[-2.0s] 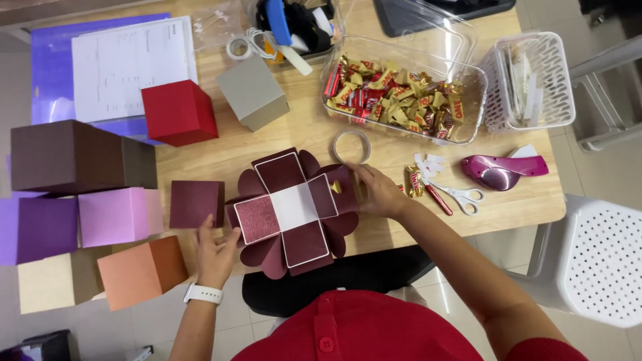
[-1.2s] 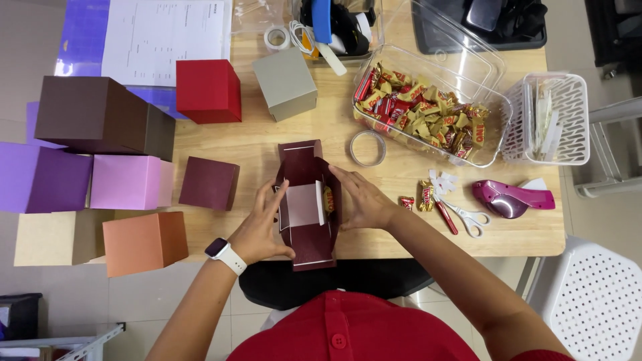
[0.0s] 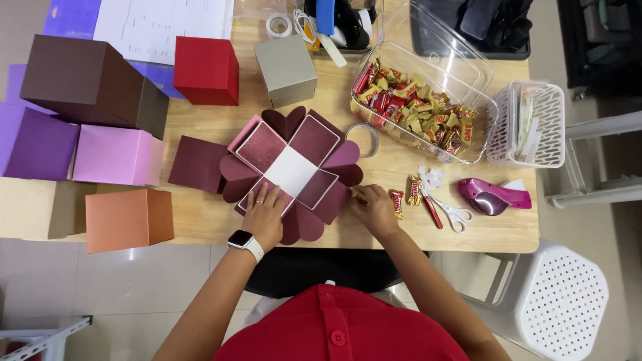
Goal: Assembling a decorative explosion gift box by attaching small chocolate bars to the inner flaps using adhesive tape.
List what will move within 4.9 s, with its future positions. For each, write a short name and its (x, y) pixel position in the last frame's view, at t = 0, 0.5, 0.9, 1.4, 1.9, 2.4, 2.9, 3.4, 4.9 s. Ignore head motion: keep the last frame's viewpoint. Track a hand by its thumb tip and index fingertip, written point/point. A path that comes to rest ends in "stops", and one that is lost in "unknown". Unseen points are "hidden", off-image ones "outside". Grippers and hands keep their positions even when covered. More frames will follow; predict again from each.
gold mini chocolate bar: (358, 197) (344, 196) (313, 197) (318, 197) (312, 197) (320, 182) (320, 182) (318, 185) (332, 180)
left hand: (279, 223)/(286, 198) (331, 208)/(321, 184) (314, 186)/(319, 187) (306, 191)/(309, 192) (304, 180)/(308, 181) (321, 168)/(322, 168) (318, 172)/(319, 173) (318, 173)/(319, 173) (317, 191)/(316, 186)
right hand: (353, 200)/(356, 187) (338, 193)/(351, 178) (321, 203)/(327, 190) (338, 195)/(336, 197) (325, 209)/(327, 211) (348, 197)/(346, 195) (341, 198)/(342, 199) (341, 201)/(341, 203) (338, 208)/(334, 207)

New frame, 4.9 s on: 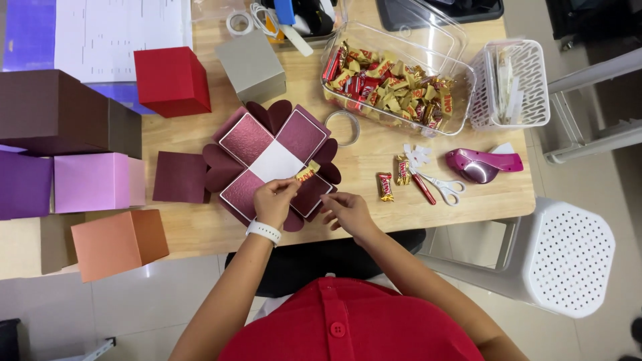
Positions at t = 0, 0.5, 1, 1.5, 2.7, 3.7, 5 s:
gold mini chocolate bar: (307, 172) (316, 206) (326, 224) (344, 230) (367, 199) (310, 195) (310, 197)
left hand: (301, 185)/(298, 180) (308, 217)/(299, 212) (313, 232)/(310, 226) (333, 234)/(333, 236) (360, 211)/(359, 215) (307, 209)/(307, 211) (308, 209)/(308, 212)
right hand: (324, 199)/(321, 198) (331, 197)/(328, 201) (339, 226)/(338, 222) (358, 228)/(355, 228) (375, 188)/(374, 177) (316, 184)/(316, 175) (316, 185)/(316, 177)

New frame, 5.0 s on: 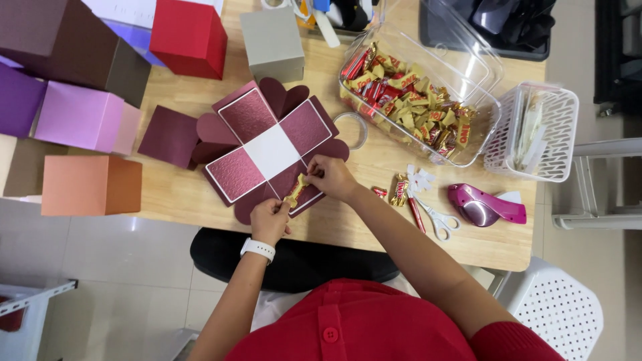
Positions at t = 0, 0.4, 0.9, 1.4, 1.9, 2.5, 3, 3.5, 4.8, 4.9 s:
left hand: (289, 203)/(290, 207) (288, 202)/(288, 208) (291, 202)/(293, 194) (302, 196)/(294, 191) (303, 190)/(297, 187) (279, 196)/(287, 182) (300, 191)/(293, 190) (300, 193)/(292, 192) (296, 202)/(307, 176) (291, 200)/(307, 175)
right hand: (305, 181)/(307, 173) (306, 181)/(308, 174) (305, 182)/(310, 173) (305, 182)/(310, 173) (336, 179)/(333, 180) (357, 218)/(358, 212) stops

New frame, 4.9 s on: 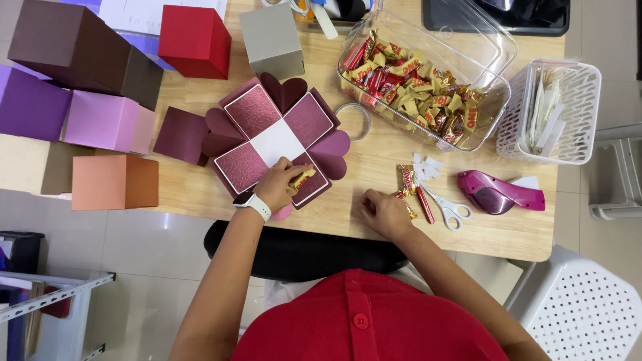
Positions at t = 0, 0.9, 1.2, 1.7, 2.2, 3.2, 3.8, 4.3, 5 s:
left hand: (295, 193)/(310, 167) (305, 187)/(301, 163) (306, 189)/(304, 169) (295, 191)/(287, 172) (275, 169)/(273, 165) (283, 184)/(275, 174) (280, 180)/(278, 175) (279, 186)/(285, 180) (268, 207)/(260, 207)
right hand: (361, 209)/(364, 203) (362, 210)/(366, 204) (363, 211)/(362, 203) (414, 79)/(399, 63) (300, 166)/(291, 158) (310, 159)/(305, 151) (307, 160)/(305, 150) (307, 160)/(304, 154) (380, 197)/(382, 188)

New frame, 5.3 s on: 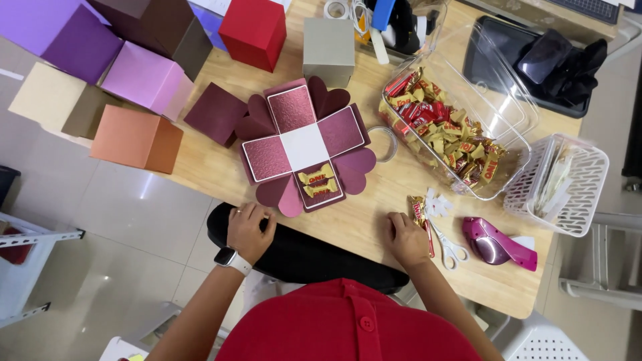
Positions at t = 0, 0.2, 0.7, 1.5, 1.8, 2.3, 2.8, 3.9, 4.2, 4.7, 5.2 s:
gold mini chocolate bar: (316, 175) (316, 175) (316, 175) (316, 175) (316, 175) (316, 175) (316, 175) (360, 219) (376, 216) stops
roll of white double-sided tape: (381, 144) (381, 144) (381, 144) (381, 144) (381, 144) (381, 144) (381, 144) (381, 144) (382, 144) (394, 194) (376, 209)
left hand: (275, 212)/(268, 217) (274, 223)/(269, 230) (272, 225)/(268, 227) (272, 225)/(267, 229) (273, 225)/(268, 229) (273, 225)/(269, 229) (287, 210)/(284, 211) (351, 217)/(350, 221) (392, 181)/(404, 167) (405, 218)/(408, 208) (388, 228)/(397, 210)
right hand: (388, 222)/(389, 218) (388, 223)/(390, 217) (389, 223)/(390, 218) (389, 223)/(390, 219) (389, 222)/(390, 218) (390, 223)/(390, 219) (380, 211)/(380, 205) (379, 219)/(379, 215) (408, 226)/(404, 219) (417, 230)/(427, 215) (399, 221)/(401, 217)

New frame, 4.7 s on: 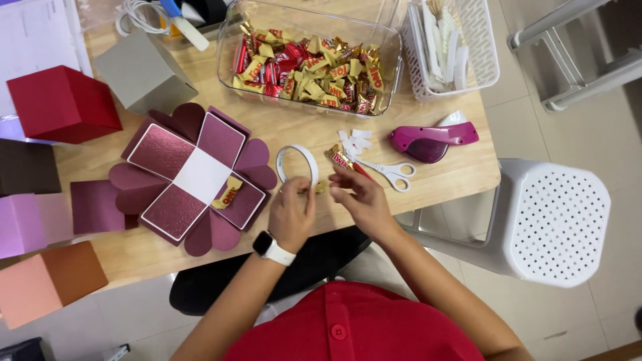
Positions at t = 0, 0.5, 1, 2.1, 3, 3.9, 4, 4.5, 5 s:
roll of white double-sided tape: (297, 167) (288, 194) (294, 235) (301, 245) (300, 257) (296, 255) (295, 254) (300, 253) (302, 149)
white-handled scissors: (389, 171) (389, 171) (385, 172) (352, 226) (336, 230) (341, 228) (338, 230) (343, 229) (411, 174)
left hand: (313, 188)/(306, 179) (301, 210)/(294, 191) (290, 233)/(286, 220) (298, 236)/(296, 213) (300, 244)/(301, 222) (293, 240)/(286, 204) (292, 240)/(284, 202) (301, 240)/(295, 199) (319, 170)/(349, 165)
right hand: (331, 191)/(334, 169) (305, 197)/(305, 192) (395, 186)/(391, 171) (351, 248)/(345, 226) (340, 248)/(330, 231) (341, 248)/(336, 231) (337, 252)/(331, 235) (344, 248)/(337, 232) (417, 190)/(418, 173)

